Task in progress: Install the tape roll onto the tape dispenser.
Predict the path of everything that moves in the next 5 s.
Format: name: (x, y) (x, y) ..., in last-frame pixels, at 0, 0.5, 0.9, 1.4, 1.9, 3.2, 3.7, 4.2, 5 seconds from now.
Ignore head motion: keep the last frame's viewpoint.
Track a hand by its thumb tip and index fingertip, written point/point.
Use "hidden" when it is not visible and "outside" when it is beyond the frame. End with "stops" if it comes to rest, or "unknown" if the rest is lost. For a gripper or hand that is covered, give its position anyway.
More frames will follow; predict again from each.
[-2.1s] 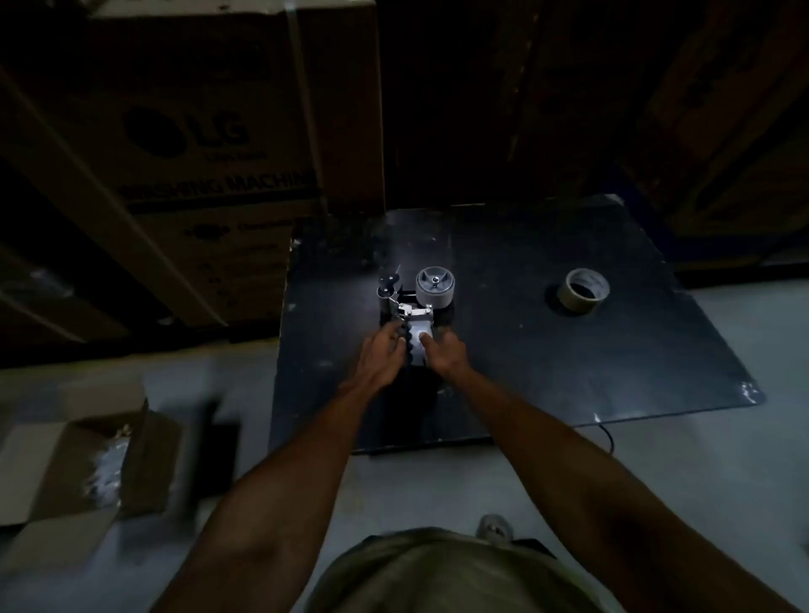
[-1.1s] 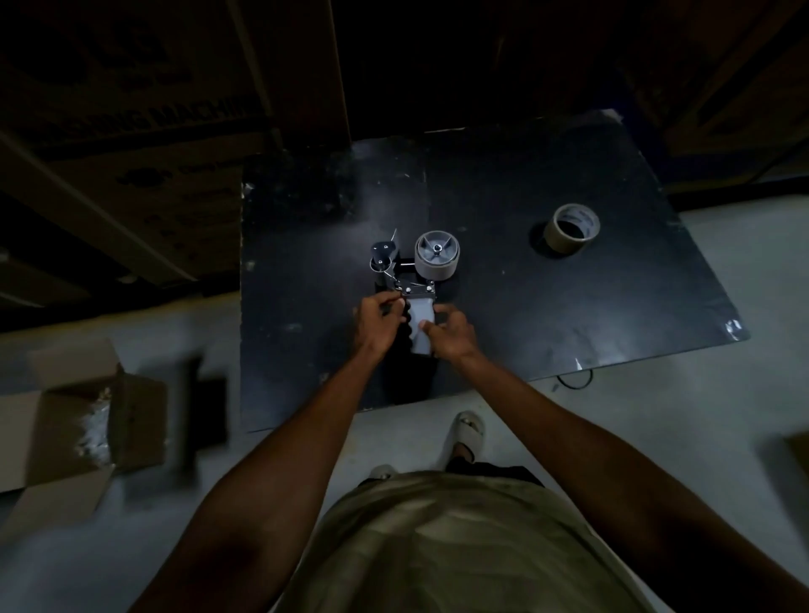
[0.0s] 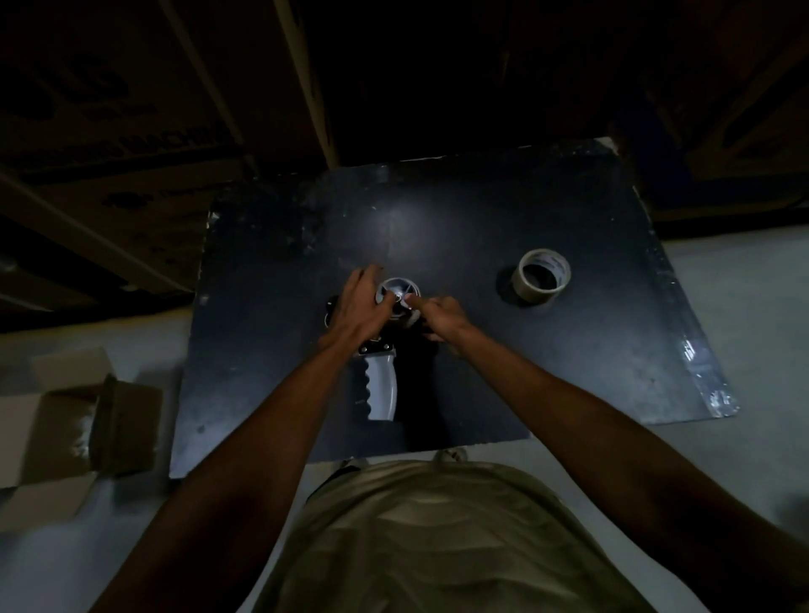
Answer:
tape dispenser with grey handle: (377, 349) (378, 350) (380, 349) (377, 352) (378, 352) (392, 363) (392, 363) (393, 364) (395, 353)
empty white tape core with red print: (398, 300) (399, 301) (398, 301) (397, 303) (398, 303) (417, 306) stops
left hand: (389, 293)/(382, 269) (386, 287)/(391, 294) (383, 290)/(391, 296) (386, 291)/(388, 297) (385, 289)/(384, 293) (401, 304)/(400, 293) (405, 309)/(402, 295) (406, 308)/(401, 296) (399, 294)/(409, 298)
right hand: (406, 296)/(413, 315) (408, 304)/(411, 310) (409, 305)/(410, 306) (411, 312)/(410, 308) (414, 309)/(415, 310) (427, 304)/(444, 310) (430, 308)/(429, 310) (431, 305)/(427, 309) (424, 296)/(428, 309)

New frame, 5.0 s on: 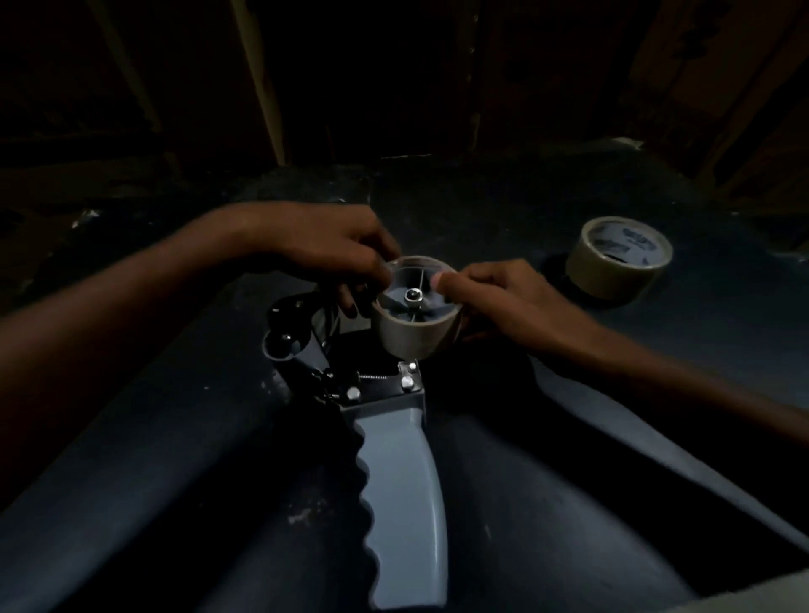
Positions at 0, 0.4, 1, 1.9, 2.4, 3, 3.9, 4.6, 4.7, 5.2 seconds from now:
tape dispenser with grey handle: (382, 399) (377, 359) (373, 371) (369, 383) (368, 385) (367, 392) (370, 390) (358, 382) (371, 386) (395, 375)
empty white tape core with red print: (416, 307) (418, 304) (425, 311) (428, 315) (429, 313) (427, 323) (430, 316) (427, 306) (431, 304) (436, 308)
left hand: (386, 276)/(404, 288) (390, 269)/(408, 275) (415, 278)/(423, 277) (400, 283)/(422, 269) (410, 283)/(421, 265) (399, 360)/(420, 251) (425, 362)/(416, 282) (426, 350)/(417, 271) (430, 352)/(421, 269) (440, 351)/(419, 283)
right hand: (435, 276)/(441, 307) (438, 280)/(436, 306) (448, 285)/(445, 318) (440, 293)/(447, 326) (440, 293)/(445, 316) (442, 301)/(446, 317) (453, 378)/(440, 296) (451, 355)/(443, 253) (454, 356)/(447, 256) (453, 361)/(442, 273)

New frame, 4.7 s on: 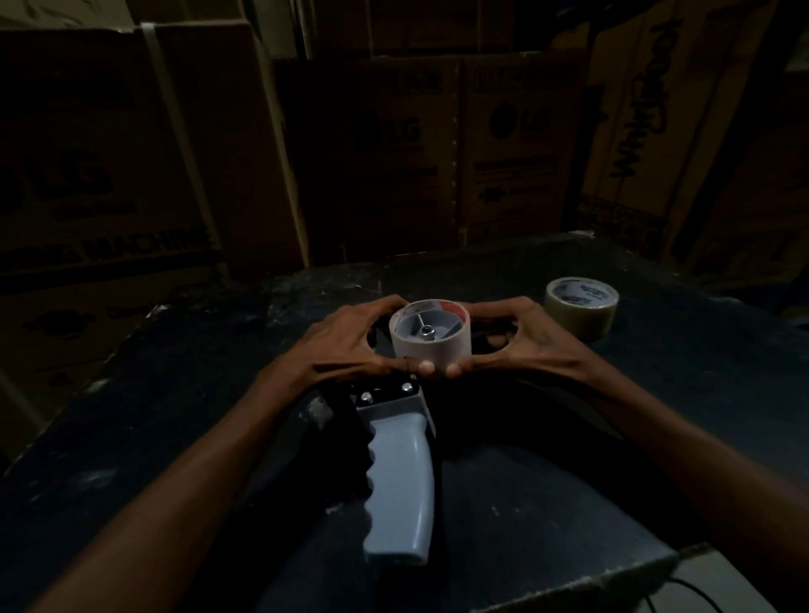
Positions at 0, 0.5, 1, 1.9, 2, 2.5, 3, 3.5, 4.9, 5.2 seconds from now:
tape dispenser with grey handle: (389, 403) (408, 398) (407, 398) (406, 419) (407, 419) (405, 397) (400, 399) (412, 394) (420, 389) (429, 391)
empty white tape core with red print: (431, 335) (436, 341) (436, 342) (441, 343) (440, 341) (443, 339) (445, 333) (451, 333) (455, 338) (457, 333)
left hand: (432, 362)/(422, 315) (441, 369)/(422, 330) (443, 372)/(429, 339) (438, 374)/(431, 329) (438, 372)/(431, 324) (448, 364)/(433, 328) (445, 355)/(437, 312) (454, 355)/(449, 307) (417, 329)/(411, 339) (424, 332)/(415, 337)
right hand: (451, 370)/(440, 304) (452, 378)/(437, 314) (453, 380)/(440, 317) (461, 391)/(447, 317) (460, 389)/(450, 314) (458, 386)/(448, 312) (453, 376)/(448, 302) (460, 374)/(455, 302) (463, 310)/(478, 337) (472, 316)/(479, 333)

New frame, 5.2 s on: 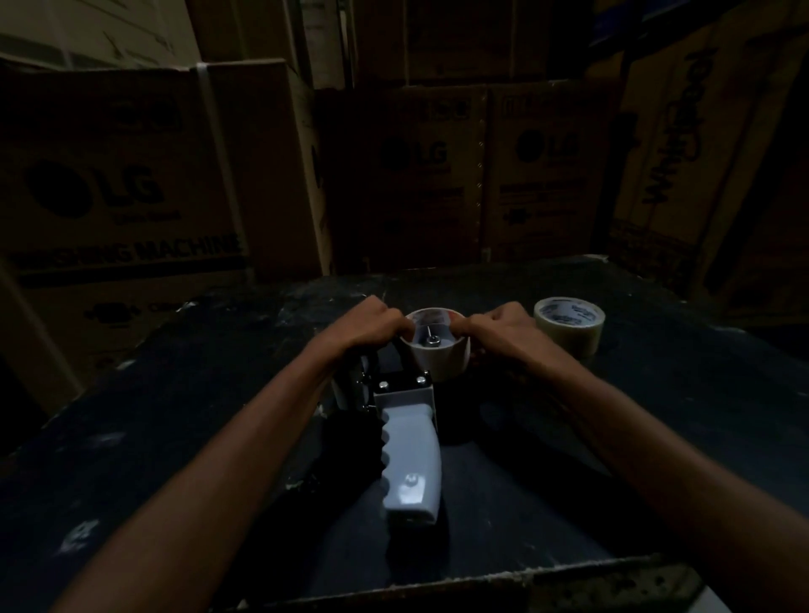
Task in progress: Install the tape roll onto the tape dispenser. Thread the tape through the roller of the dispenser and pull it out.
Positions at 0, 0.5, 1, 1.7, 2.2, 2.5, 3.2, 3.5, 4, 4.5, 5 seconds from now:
empty white tape core with red print: (436, 341) (435, 339) (440, 338) (445, 337) (447, 334) (459, 312) (628, 381) (771, 407) (800, 413) (807, 424) (807, 424)
left hand: (406, 338)/(395, 341) (406, 311)/(407, 341) (421, 273)/(432, 341) (422, 269)/(427, 347) (396, 309)/(403, 331) (407, 314)/(413, 340) (465, 341)/(477, 335) (475, 354)/(486, 335) (474, 353)/(482, 336) (474, 353)/(481, 337) (447, 335)/(458, 313)
right hand: (450, 326)/(458, 343) (430, 376)/(441, 322) (430, 361)/(446, 311) (436, 351)/(450, 314) (443, 346)/(453, 314) (448, 326)/(464, 297) (599, 391)/(622, 344) (735, 418)/(760, 380) (754, 432)/(805, 379) (694, 399)/(753, 336) (502, 391)/(515, 356)

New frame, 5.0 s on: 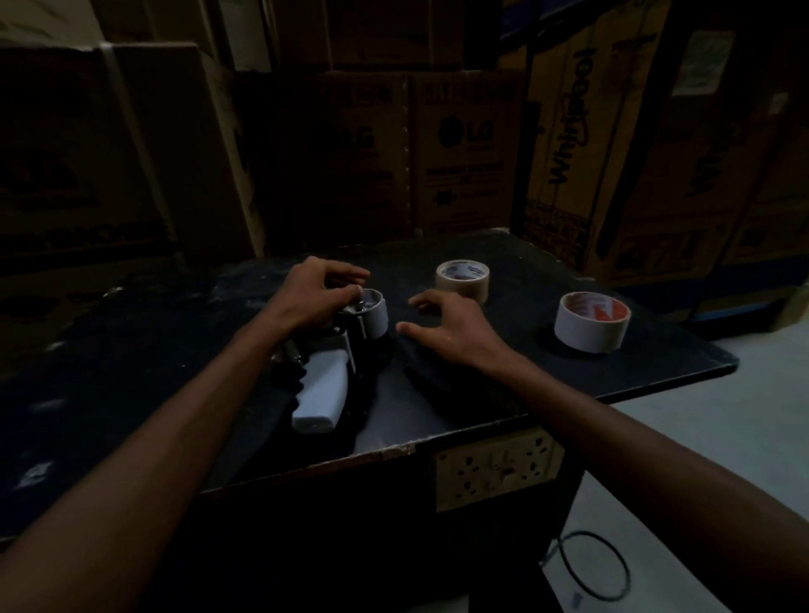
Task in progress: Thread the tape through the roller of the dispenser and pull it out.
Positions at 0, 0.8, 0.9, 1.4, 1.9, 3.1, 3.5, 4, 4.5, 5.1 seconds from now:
tape dispenser with grey handle: (326, 341) (321, 342) (325, 339) (363, 329) (364, 295) (378, 293) (373, 294) (369, 294) (368, 293) (373, 309)
left hand: (356, 289)/(366, 272) (252, 311)/(265, 296) (253, 312)/(264, 297) (301, 340)/(301, 305) (314, 324)/(307, 266) (337, 324)/(324, 286) (334, 328)/(323, 285) (321, 325)/(314, 281) (330, 332)/(324, 280) (283, 306)/(278, 259)
right hand: (400, 328)/(414, 303) (308, 365)/(305, 371) (313, 364)/(304, 368) (377, 328)/(375, 350) (381, 293)/(374, 314) (394, 297)/(388, 312) (386, 297)/(380, 314) (379, 299)/(371, 315) (376, 298)/(371, 313) (384, 314)/(377, 329)

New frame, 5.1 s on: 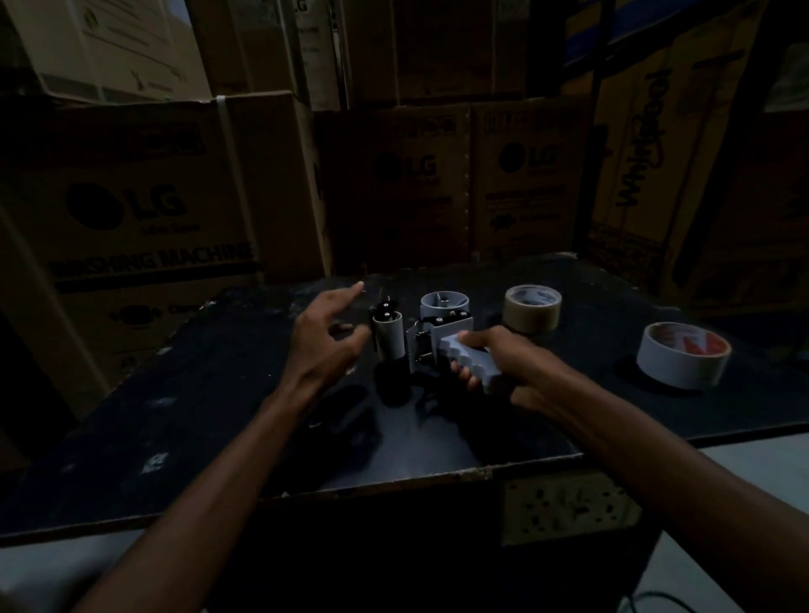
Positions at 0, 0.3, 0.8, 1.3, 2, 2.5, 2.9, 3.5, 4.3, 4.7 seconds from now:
tape dispenser with grey handle: (447, 331) (442, 346) stops
brown tape roll: (532, 308) (532, 308) (532, 308) (517, 301) (446, 279) (438, 279) (441, 285) (445, 283) (439, 297) (442, 300)
left hand: (365, 325)/(361, 281) (370, 327)/(366, 307) (367, 320)/(366, 302) (404, 300)/(399, 283) (419, 279)/(419, 263) (401, 278)/(406, 270) (403, 285)/(411, 281) (387, 288)/(403, 274) (394, 290)/(414, 280) (414, 286)/(415, 279)
right hand: (460, 337)/(452, 351) (454, 353)/(446, 370) (490, 320)/(495, 346) (520, 312)/(520, 302) (449, 289)/(448, 269) (433, 278)/(443, 263) (443, 290)/(450, 242) (453, 290)/(453, 246) (445, 308)/(443, 254) (446, 313)/(445, 268)

